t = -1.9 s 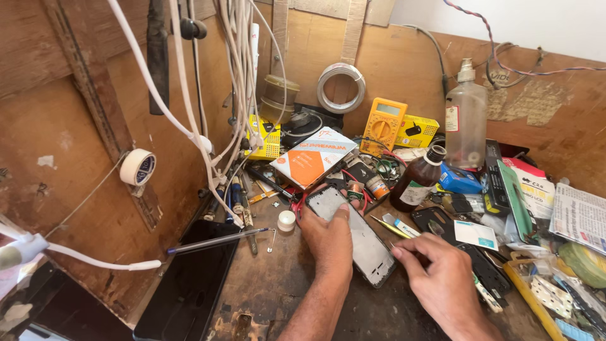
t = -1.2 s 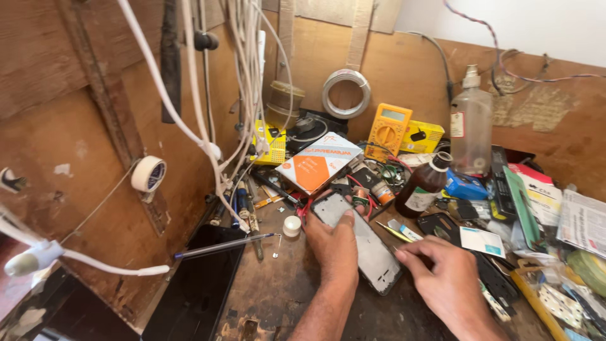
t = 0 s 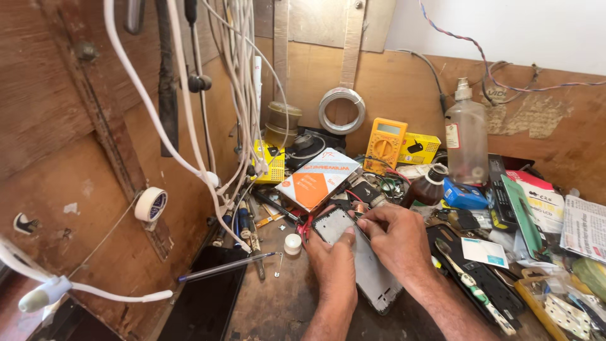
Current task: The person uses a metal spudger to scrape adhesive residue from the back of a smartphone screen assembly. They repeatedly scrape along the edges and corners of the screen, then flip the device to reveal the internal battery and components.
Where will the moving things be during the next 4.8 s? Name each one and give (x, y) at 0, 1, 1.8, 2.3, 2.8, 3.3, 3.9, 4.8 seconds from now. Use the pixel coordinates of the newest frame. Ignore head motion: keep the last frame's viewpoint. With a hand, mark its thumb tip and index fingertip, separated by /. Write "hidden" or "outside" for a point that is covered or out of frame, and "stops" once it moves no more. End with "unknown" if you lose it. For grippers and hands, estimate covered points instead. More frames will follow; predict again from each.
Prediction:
smartphone frame with grey metal plate: (361, 258) (359, 259) (361, 253) (359, 251) (360, 251) (363, 254) (379, 269) (372, 275)
thin metal tweezers-like scraping tool: (358, 214) (408, 283) hidden hidden hidden (411, 287) (411, 282) (361, 219)
left hand: (352, 230)/(329, 206) (349, 228)/(333, 205) (353, 223)/(342, 197) (354, 222)/(341, 197) (355, 222)/(342, 197) (352, 219)/(346, 201) (376, 230)/(386, 215) (328, 212)/(365, 207)
right hand: (363, 221)/(365, 218) (410, 286)/(417, 288) (395, 303)/(399, 300) (392, 305)/(398, 302) (389, 307)/(396, 305) (423, 289)/(418, 291) (411, 287)/(407, 295) (363, 226)/(362, 224)

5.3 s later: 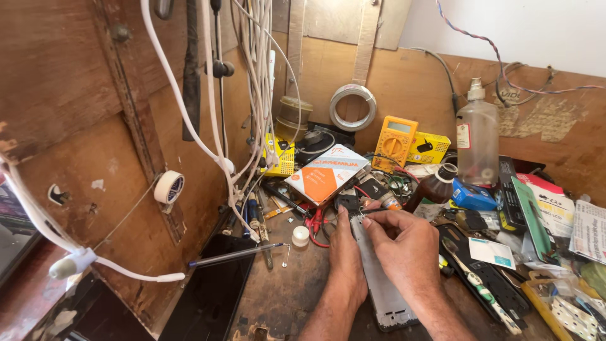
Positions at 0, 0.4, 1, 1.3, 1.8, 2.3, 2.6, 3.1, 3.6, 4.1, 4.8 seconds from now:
thin metal tweezers-like scraping tool: (365, 214) (369, 212) (367, 214) (363, 216) (356, 218) hidden hidden hidden hidden hidden (407, 329)
right hand: (369, 222)/(370, 218) (368, 220)/(371, 217) (368, 222)/(372, 219) (360, 222)/(364, 218) (361, 222)/(363, 220) (365, 231)/(365, 231) (367, 241)/(369, 245) (374, 281)/(379, 285) (383, 323)/(381, 321) (389, 339)/(390, 330) (413, 338)/(416, 334)

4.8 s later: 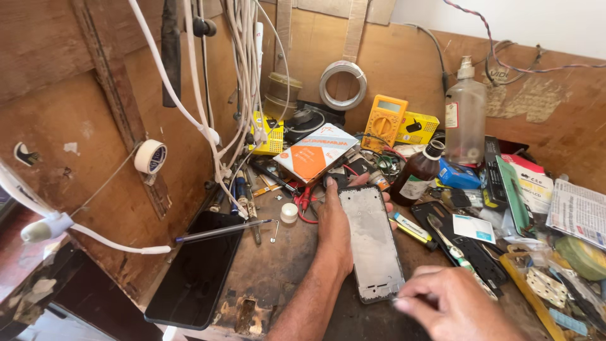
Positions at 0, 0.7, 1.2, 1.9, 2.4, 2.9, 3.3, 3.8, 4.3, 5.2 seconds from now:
smartphone frame with grey metal plate: (372, 242) (350, 203) (342, 201) (344, 201) (343, 202) (343, 200) (345, 203) (345, 205) (349, 208) (346, 213)
thin metal tweezers-like scraping tool: (394, 300) (401, 222) (385, 234) (384, 237) (381, 240) (417, 255) stops
white and green toothbrush: (459, 258) (459, 258) (459, 258) (459, 258) (459, 258) (459, 258) (462, 249) (449, 242) (419, 208) (355, 197)
left hand: (328, 181)/(366, 175) (291, 155)/(344, 158) (287, 155)/(329, 153) (293, 157)/(332, 152) (295, 158)/(332, 153) (294, 160)/(330, 154) (296, 158)/(336, 150) (299, 158)/(339, 152) (302, 160)/(338, 155) (301, 165)/(324, 159)
right hand: (399, 309)/(402, 305) (399, 233)/(396, 227) (390, 244)/(388, 235) (384, 249)/(385, 240) (386, 249)/(387, 241) (428, 234)/(437, 231) (443, 251)/(457, 246) (447, 254)/(456, 250) (420, 224)/(418, 220) (363, 215)/(348, 179)

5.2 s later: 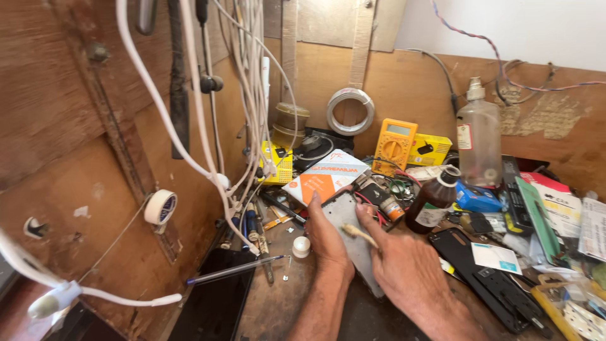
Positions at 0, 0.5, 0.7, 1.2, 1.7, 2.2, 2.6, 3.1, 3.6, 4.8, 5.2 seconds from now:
white and green toothbrush: (365, 238) (398, 217) (360, 198) (380, 211) (354, 214) (369, 202) (386, 191) (380, 198) (406, 237) (400, 250) (418, 270)
left hand: (310, 196)/(333, 188) (313, 196)/(349, 188) (313, 195)/(340, 186) (312, 196)/(343, 189) (317, 198)/(349, 190) (318, 202)/(341, 193) (321, 198)/(356, 192) stops
right hand: (376, 246)/(358, 208) (408, 224)/(404, 205) (382, 230)/(365, 199) (397, 241)/(376, 209) (372, 232)/(353, 207) (383, 223)/(364, 202) (391, 207)/(378, 183) (388, 212)/(383, 196) (413, 242)/(417, 238) (398, 252)/(394, 236) (419, 279)/(413, 260)

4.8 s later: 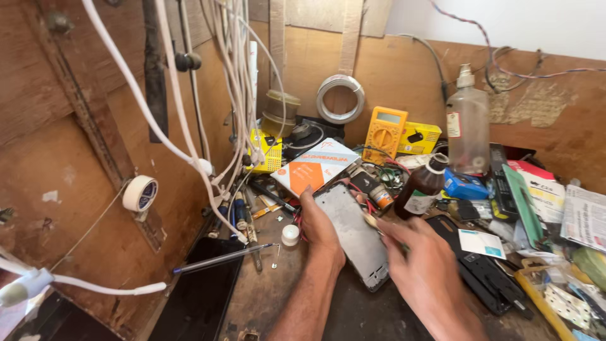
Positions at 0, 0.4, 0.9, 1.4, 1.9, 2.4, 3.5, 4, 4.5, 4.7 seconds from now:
smartphone frame with grey metal plate: (356, 235) (356, 235) (353, 237) (345, 222) (355, 231) (347, 232) (359, 232) (346, 222) (345, 213) (355, 224)
white and green toothbrush: (388, 236) (407, 255) (381, 242) (334, 205) (360, 187) (339, 206) (384, 241) (375, 281) (409, 277) (408, 291)
left hand: (308, 186)/(345, 181) (308, 186)/(344, 181) (307, 188)/(344, 180) (311, 189)/(338, 181) (313, 190)/(337, 182) (313, 189)/(341, 177) (320, 188)/(351, 177) (296, 182)/(336, 174) (271, 187)/(308, 168) (286, 181)/(316, 175)
right hand: (386, 238)/(383, 223) (407, 264)/(402, 246) (379, 233)/(371, 212) (353, 211)/(343, 197) (358, 209)/(348, 189) (346, 207)/(338, 189) (380, 255)/(372, 236) (384, 290)/(373, 266) (413, 287)/(411, 265) (390, 278)/(396, 267)

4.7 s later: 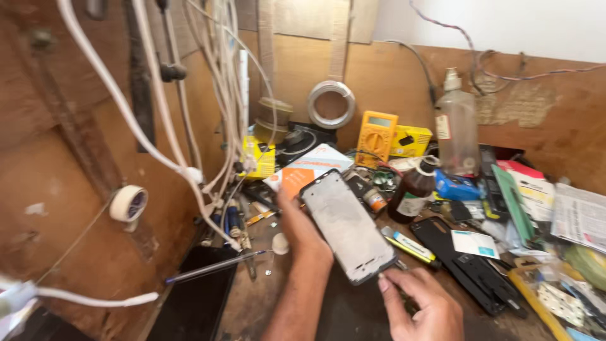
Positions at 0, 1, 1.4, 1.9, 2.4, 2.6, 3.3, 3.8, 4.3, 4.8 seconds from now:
smartphone frame with grey metal plate: (347, 226) (340, 210) (321, 207) (324, 209) (322, 210) (326, 212) (325, 212) (330, 215) (326, 212) (319, 208)
white and green toothbrush: (401, 293) (420, 227) (359, 253) (377, 236) (394, 225) (368, 240) (398, 225) (388, 229) (367, 252) (350, 264)
left hand: (278, 184)/(308, 178) (320, 175)/(355, 179) (286, 181)/(333, 177) (293, 179)/(337, 182) (294, 180)/(334, 182) (298, 180)/(337, 184) (301, 180)/(338, 184) (301, 183)/(340, 188) (284, 187)/(340, 186) (271, 189)/(332, 185)
right hand: (383, 280)/(389, 269) (421, 234)/(403, 247) (375, 271)/(360, 253) (386, 261)/(368, 232) (405, 239)/(397, 213) (388, 255)/(373, 227) (405, 239)/(399, 217) (408, 248)/(399, 238) (385, 267)/(371, 237) (370, 273)/(355, 246)

